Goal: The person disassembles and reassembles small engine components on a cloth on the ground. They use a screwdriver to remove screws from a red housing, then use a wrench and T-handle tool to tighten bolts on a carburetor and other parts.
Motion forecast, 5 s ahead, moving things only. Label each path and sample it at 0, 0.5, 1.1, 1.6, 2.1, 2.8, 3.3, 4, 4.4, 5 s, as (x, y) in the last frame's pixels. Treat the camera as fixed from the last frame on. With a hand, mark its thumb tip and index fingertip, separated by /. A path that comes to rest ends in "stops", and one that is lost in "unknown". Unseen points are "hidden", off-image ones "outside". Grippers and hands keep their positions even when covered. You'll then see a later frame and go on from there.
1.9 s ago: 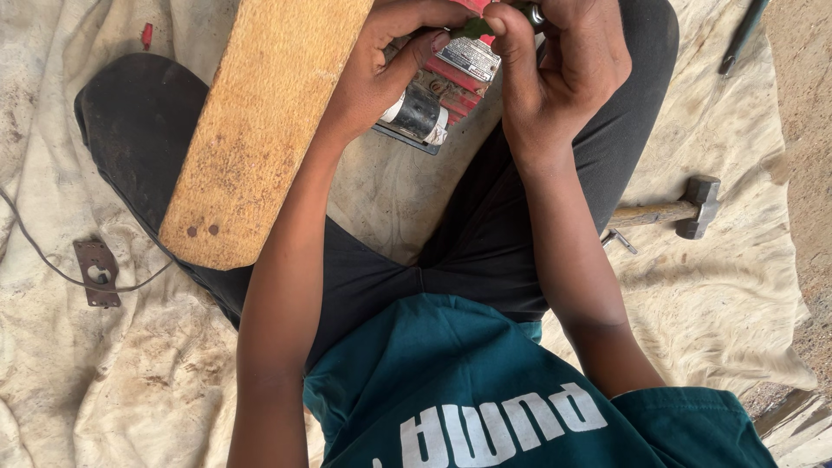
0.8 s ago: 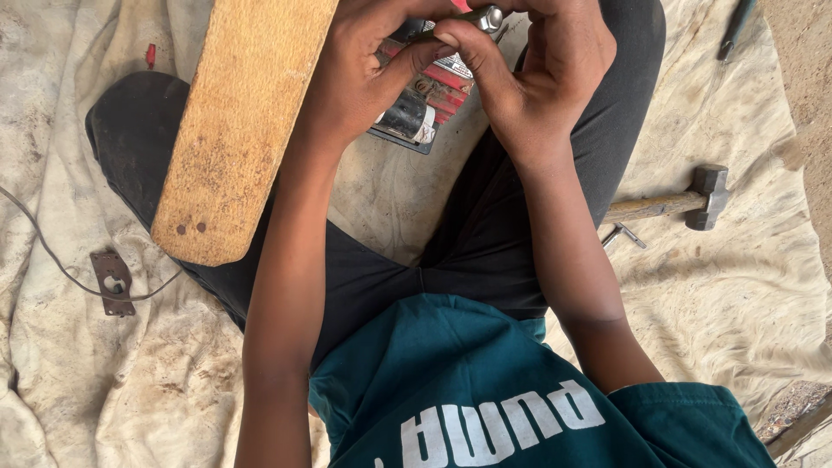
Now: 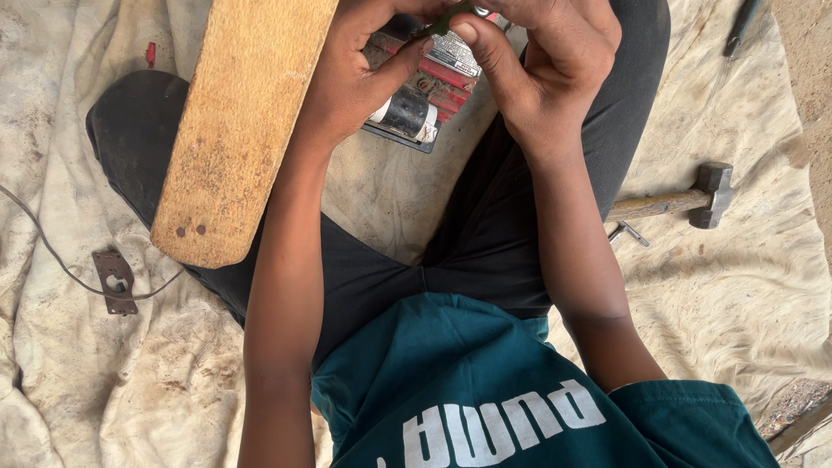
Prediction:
green-handled screwdriver: (449, 20) (457, 14) (443, 12) (426, 37) (397, 31) (428, 39) (436, 23) (439, 38) (424, 42) (403, 35)
small black plastic terminal cover: (400, 27) (406, 30) (397, 26) (390, 22) (398, 28) (388, 59) (384, 54) (395, 44) (390, 55) (385, 57)
left hand: (441, 47)/(445, 7) (424, 54)/(434, 20) (427, 42)/(438, 25) (425, 70)/outside (416, 68)/(395, 36) (417, 71)/(417, 37) (420, 79)/(423, 21) (433, 93)/(434, 37) (437, 91)/(430, 37) (412, 68)/(414, 28)
right hand: (455, 21)/(473, 2) (478, 14)/outside (471, 7)/outside (462, 16)/(471, 52) (435, 33)/(433, 57) outside/(513, 35) outside outside/(517, 25) outside/(498, 42) (465, 0)/(459, 27)

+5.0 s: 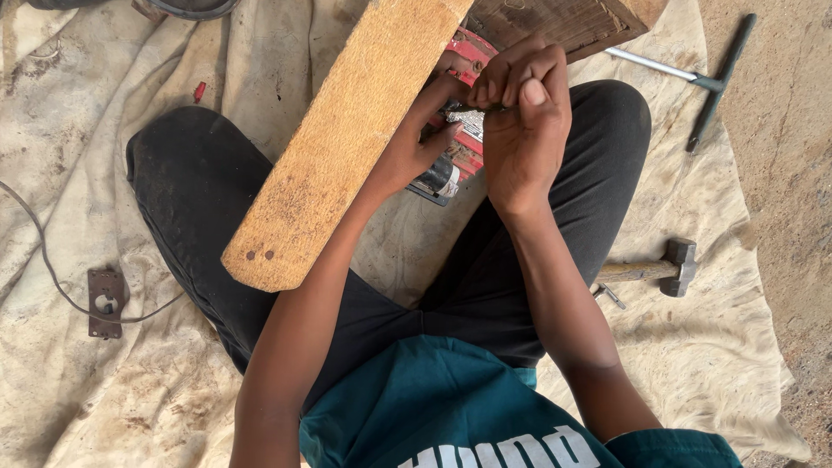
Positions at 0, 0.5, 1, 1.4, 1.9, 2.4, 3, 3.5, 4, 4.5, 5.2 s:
green-handled screwdriver: (473, 103) (473, 99) (467, 98) (486, 88) (522, 80) (516, 95) (532, 107) (520, 139) (534, 149) (524, 142) (531, 124)
small black plastic terminal cover: (437, 117) (438, 118) (437, 118) (440, 112) (445, 103) (450, 94) stops
left hand: (457, 128)/(468, 97) (466, 126)/(475, 97) (467, 128)/(468, 99) (462, 118)/(470, 92) (468, 121)/(479, 102) (439, 100)/(451, 72) (452, 71)/(442, 64) (447, 76)/(446, 77) (447, 81)/(445, 80) (448, 81)/(443, 93) (452, 81)/(446, 87)
right hand: (534, 83)/(518, 102) (550, 89)/(527, 115) (548, 75)/(525, 107) (517, 71)/(508, 68) (548, 69)/(520, 77) (564, 81)/(540, 78) (579, 102)/(518, 124) (554, 142)/(509, 156) (571, 148)/(524, 164) (562, 147)/(511, 159) (574, 121)/(521, 143)

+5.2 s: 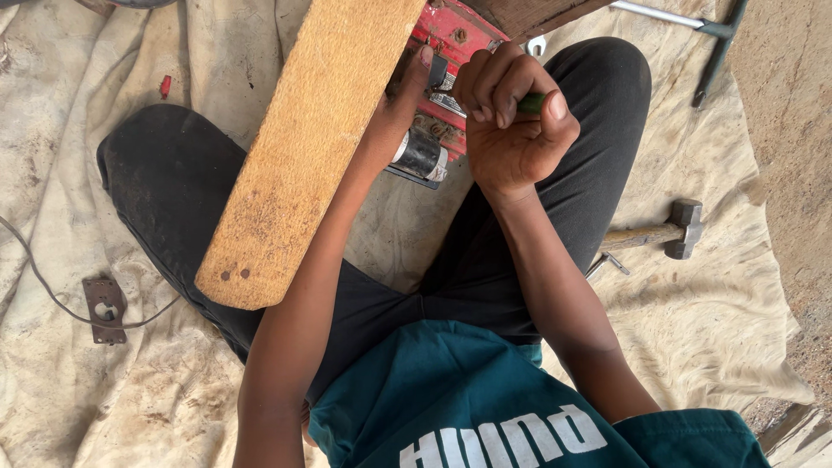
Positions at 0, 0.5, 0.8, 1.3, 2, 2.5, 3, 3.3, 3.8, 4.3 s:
green-handled screwdriver: (517, 101) (510, 68) (471, 82) (505, 56) (526, 77) (506, 150) (517, 137) (515, 136) (465, 139) (485, 134)
left hand: (431, 55)/(427, 60) (432, 61)/(424, 52) (425, 60)/(425, 69) (432, 67)/(425, 53) (433, 95)/(424, 47) (403, 72)/(383, 47) (432, 86)/(421, 92) (425, 82)/(421, 96) (422, 79)/(418, 92) (416, 75)/(412, 90)
right hand: (564, 96)/(508, 121) (568, 44)/(509, 67) (502, 58)/(476, 90) (565, 35)/(505, 47) (566, 66)/(533, 61) (534, 166)/(528, 145) (547, 163)/(541, 133) (542, 160)/(537, 134) (477, 151)/(487, 151) (471, 130)/(469, 112)

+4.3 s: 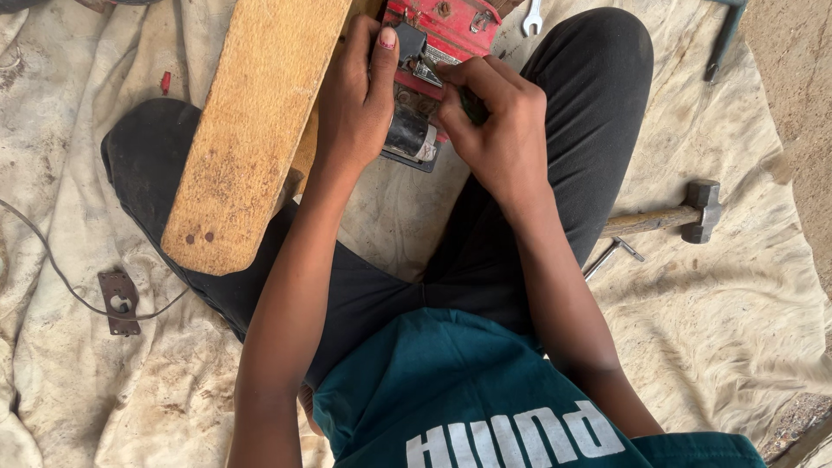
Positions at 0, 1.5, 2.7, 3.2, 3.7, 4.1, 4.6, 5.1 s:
green-handled screwdriver: (462, 94) (443, 23) (449, 15) (457, 14) (453, 11) (455, 4) (454, 16) (444, 61)
small black plastic terminal cover: (408, 42) outside hidden outside stops
left hand: (388, 36)/(390, 57) (387, 2)/outside (353, 17)/(344, 4) (261, 10)/outside (405, 47)/(402, 32) (406, 40)/(404, 30) (406, 62)/(397, 45) (410, 54)/(391, 27)
right hand: (447, 91)/(442, 70) (438, 31)/(437, 8) (399, 52)/(437, 11) (433, 31)/(451, 23) (426, 35)/(437, 17) (439, 22)/(445, 21) (461, 41)/(463, 17) (444, 73)/(452, 56)

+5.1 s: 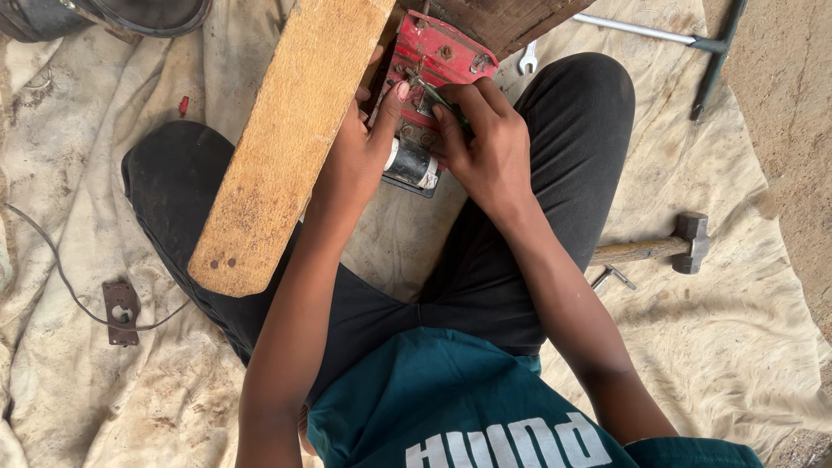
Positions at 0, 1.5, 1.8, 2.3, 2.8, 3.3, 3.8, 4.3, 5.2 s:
green-handled screwdriver: (439, 99) (455, 74) (441, 64) (452, 91) (445, 14) (456, 40) (446, 31) (444, 37) (424, 45)
left hand: (408, 92)/(391, 67) (430, 76)/(414, 69) (430, 73)/(416, 79) (432, 84)/(399, 76) (424, 93)/(409, 53) (424, 97)/(413, 56) (415, 90)/(407, 56) (402, 81)/(403, 64) (404, 75)/(406, 63)
right hand: (438, 109)/(446, 94) (454, 85)/(462, 77) (456, 83)/(458, 74) (461, 110)/(451, 74) (434, 13)/outside (450, 33)/(477, 23) (439, 38)/outside (426, 43)/(451, 12) (433, 30)/outside

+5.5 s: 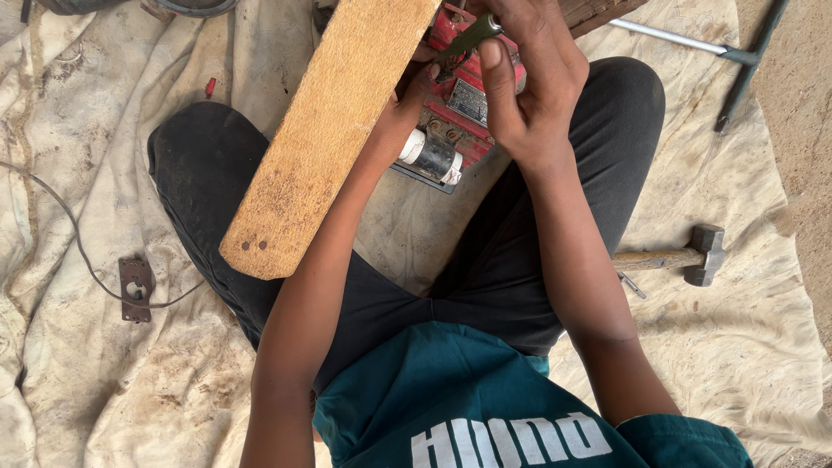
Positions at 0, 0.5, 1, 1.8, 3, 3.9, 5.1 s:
green-handled screwdriver: (463, 45) (473, 37) (473, 38) (466, 40) (482, 14) (481, 23) (483, 23)
left hand: (434, 69)/(432, 58) (435, 72)/(437, 62) (438, 72)/(432, 62) (438, 67)/(438, 55) (436, 68)/(437, 60) (441, 68)/(435, 64) (446, 67)/(450, 58)
right hand: (477, 45)/outside (486, 39)/outside (497, 27)/(512, 2) (474, 39)/(489, 13) (504, 11)/outside (501, 18)/outside (518, 14)/outside

